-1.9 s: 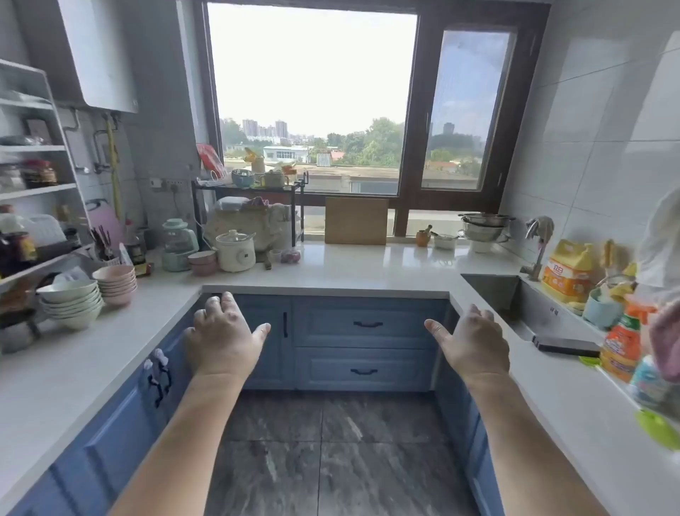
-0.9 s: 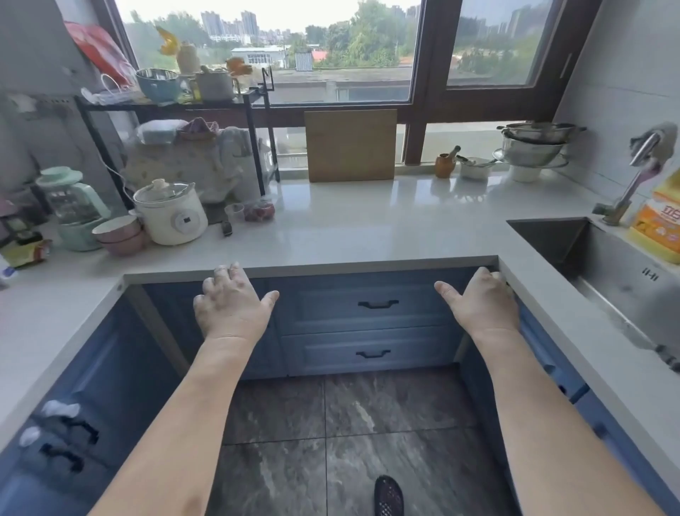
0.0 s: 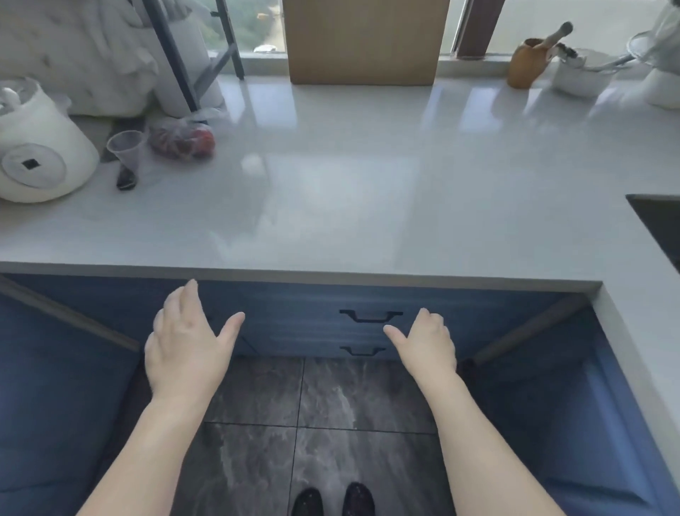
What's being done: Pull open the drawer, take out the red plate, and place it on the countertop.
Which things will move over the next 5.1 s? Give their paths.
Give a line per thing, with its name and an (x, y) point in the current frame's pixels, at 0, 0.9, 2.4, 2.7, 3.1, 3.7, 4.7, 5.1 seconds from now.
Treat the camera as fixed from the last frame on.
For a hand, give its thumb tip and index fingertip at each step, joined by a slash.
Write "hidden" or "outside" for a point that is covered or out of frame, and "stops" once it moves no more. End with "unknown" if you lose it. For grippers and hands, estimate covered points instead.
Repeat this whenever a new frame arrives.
blue drawer with wire dish rack: (370, 314) (371, 320) (369, 391) stops
red plate: hidden hidden (388, 351) (388, 351) (388, 351) (390, 386) (398, 389) (409, 370)
left hand: (237, 315)/(186, 285) (257, 333)/(219, 302) (293, 400)/(264, 344) (332, 379)/(321, 314) (346, 383)/(339, 315) (352, 415)/(355, 343) (358, 418)/(362, 346) (364, 396)/(366, 319)
right hand: (389, 324)/(419, 324) (344, 350)/(363, 325) (412, 419)/(462, 376) (427, 386)/(456, 336) (420, 396)/(425, 334) (413, 439)/(426, 354) (423, 426)/(437, 357) (442, 399)/(455, 326)

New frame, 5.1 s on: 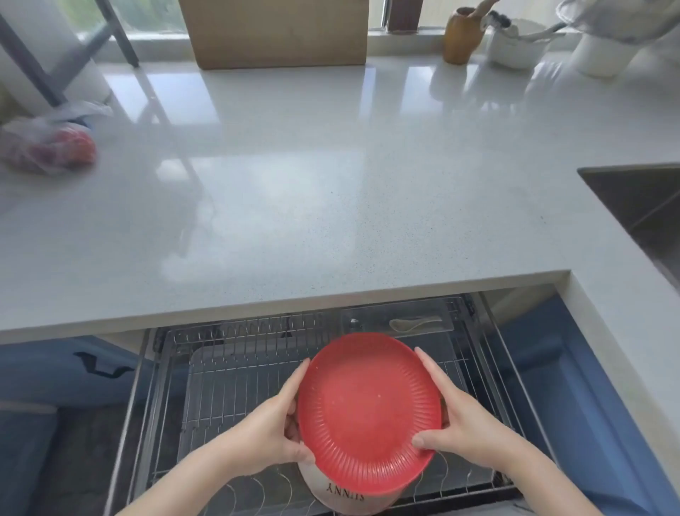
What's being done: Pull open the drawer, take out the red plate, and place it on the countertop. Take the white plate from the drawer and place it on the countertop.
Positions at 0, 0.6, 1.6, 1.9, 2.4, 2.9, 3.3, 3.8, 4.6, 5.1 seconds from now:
red plate: (369, 413) (258, 310) (230, 190) (203, 156) (193, 122) stops
white SUNNY plate: (353, 499) (353, 499) (353, 499) (353, 499) (353, 499) (353, 499) (353, 499) (353, 499) (355, 444) (349, 445)
left hand: (318, 455)/(311, 352) (188, 365)/(190, 256) (174, 219)/(168, 179) (181, 200)/(159, 148) (178, 157)/(161, 130) (179, 158)/(147, 130) (199, 227)/(165, 190) (267, 416)/(252, 350) (324, 500)/(313, 408) (314, 505)/(310, 410)
right hand: (413, 441)/(418, 345) (323, 358)/(316, 234) (267, 214)/(253, 143) (231, 184)/(234, 141) (210, 149)/(229, 123) (235, 143)/(263, 125) (300, 214)/(342, 162) (390, 420)/(415, 339) (400, 493)/(394, 399) (402, 499)/(390, 408)

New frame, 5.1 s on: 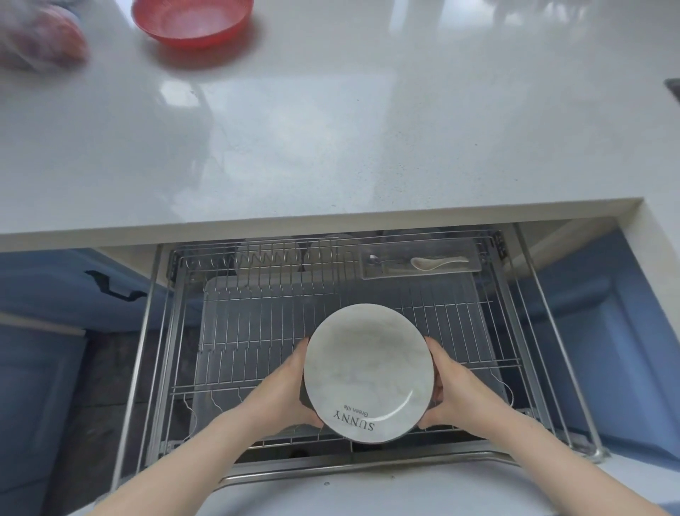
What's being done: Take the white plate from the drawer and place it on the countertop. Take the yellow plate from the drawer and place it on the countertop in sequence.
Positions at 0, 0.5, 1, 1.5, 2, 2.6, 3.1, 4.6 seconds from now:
white SUNNY plate: (369, 372) (349, 374) (325, 191) (336, 90) (347, 34) (345, 10) stops
yellow FAMILY plate: hidden hidden (350, 338) hidden hidden hidden hidden (366, 366)
left hand: (328, 428)/(326, 341) (291, 448)/(280, 308) (261, 258)/(255, 135) (291, 135)/(287, 68) (303, 71)/(302, 23) (298, 39)/(295, 5) (316, 55)/(274, 2) (339, 413)/(331, 326)
right hand: (417, 429)/(409, 344) (415, 455)/(418, 311) (403, 264)/(386, 141) (397, 136)/(376, 68) (402, 71)/(386, 22) (390, 49)/(387, 8) (403, 92)/(441, 28) (404, 416)/(401, 337)

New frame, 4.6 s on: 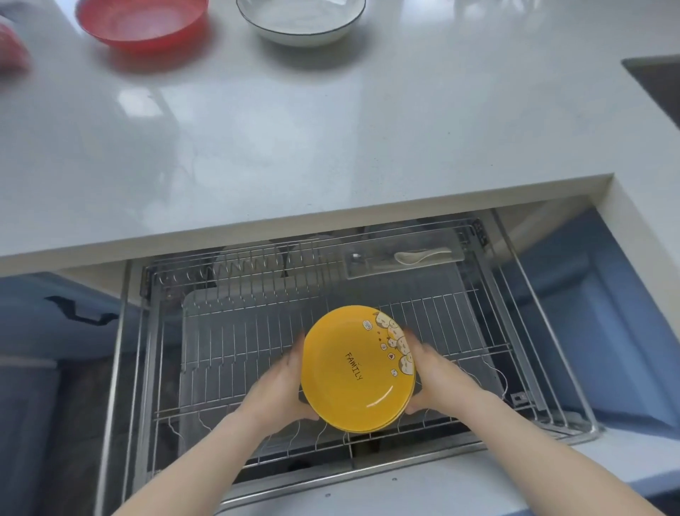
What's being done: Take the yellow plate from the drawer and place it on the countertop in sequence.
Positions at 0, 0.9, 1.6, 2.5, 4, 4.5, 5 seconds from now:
yellow FAMILY plate: (358, 368) (372, 373) (444, 149) outside outside stops
yellow FAMILY plate: hidden hidden (356, 360) (356, 360) (356, 360) (356, 360) (361, 374)
left hand: (334, 420)/(319, 331) (328, 433)/(326, 329) (387, 208)/(387, 122) (412, 24)/outside (402, 251)/(388, 169) (314, 420)/(288, 341) (336, 427)/(315, 351)
right hand: (401, 415)/(391, 334) (427, 427)/(411, 316) (503, 207)/(482, 110) (477, 49)/outside (495, 264)/(519, 174) (420, 405)/(413, 321) (404, 414)/(381, 339)

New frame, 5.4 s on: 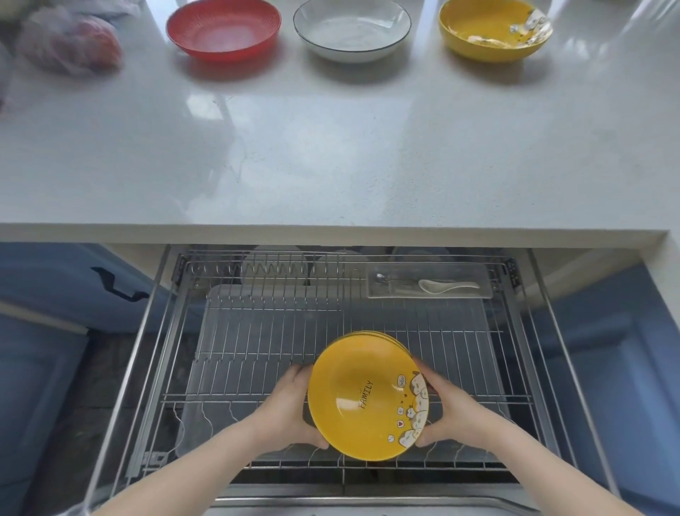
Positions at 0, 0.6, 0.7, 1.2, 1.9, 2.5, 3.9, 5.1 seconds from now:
yellow FAMILY plate: (368, 397) (377, 402) (382, 400) (441, 378) (565, 171) (598, 117) (606, 67) (606, 67)
yellow FAMILY plate: (367, 334) (367, 334) (367, 334) (367, 334) (367, 334) (367, 334) (367, 334) (368, 392)
left hand: (333, 444)/(328, 363) (341, 450)/(339, 372) (346, 446)/(344, 365) (401, 431)/(395, 315) (538, 183)/(538, 123) (557, 128)/(569, 83) (477, 257)/(482, 173) (338, 436)/(328, 355)
right hand: (410, 444)/(406, 359) (426, 455)/(415, 369) (429, 456)/(419, 369) (504, 450)/(501, 329) (655, 197)/(669, 104) (674, 140)/outside (513, 322)/(547, 228) (403, 443)/(401, 351)

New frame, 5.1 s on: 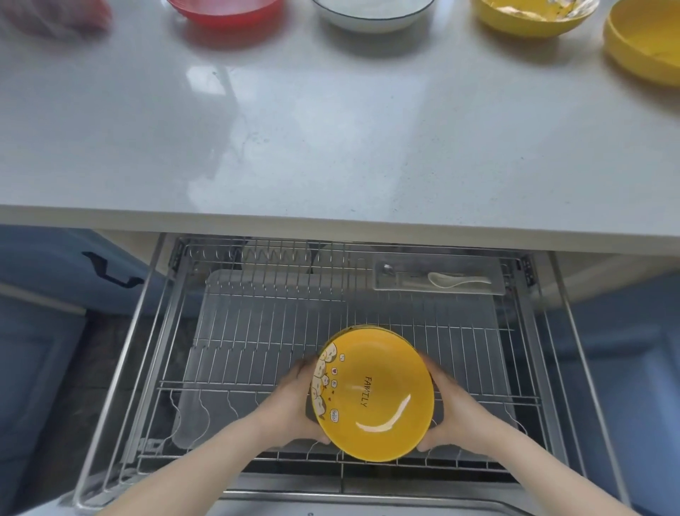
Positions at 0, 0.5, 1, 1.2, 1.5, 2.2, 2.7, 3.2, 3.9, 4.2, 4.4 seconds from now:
yellow FAMILY plate: (372, 394) (378, 398) (264, 225) (247, 121) (233, 89) (221, 83) (214, 79) stops
yellow FAMILY plate: hidden hidden (273, 297) (273, 297) (273, 297) (273, 297) (273, 297) (273, 297) (429, 367) (436, 410) (432, 419)
left hand: (339, 438)/(330, 352) (333, 452)/(324, 340) (203, 343)/(193, 171) (206, 215)/(188, 96) (200, 162)/(182, 68) (174, 138)/(162, 60) (193, 197)/(135, 115) (318, 436)/(305, 347) (351, 437)/(337, 354) (341, 450)/(336, 365) (340, 452)/(336, 367)
right hand: (407, 450)/(409, 353) (425, 469)/(434, 334) (382, 338)/(381, 142) (331, 200)/(324, 46) (312, 155)/(278, 37) (279, 127)/(270, 44) (340, 219)/(352, 129) (432, 428)/(430, 347) (405, 448)/(399, 362) (401, 453)/(400, 360) (402, 455)/(401, 357)

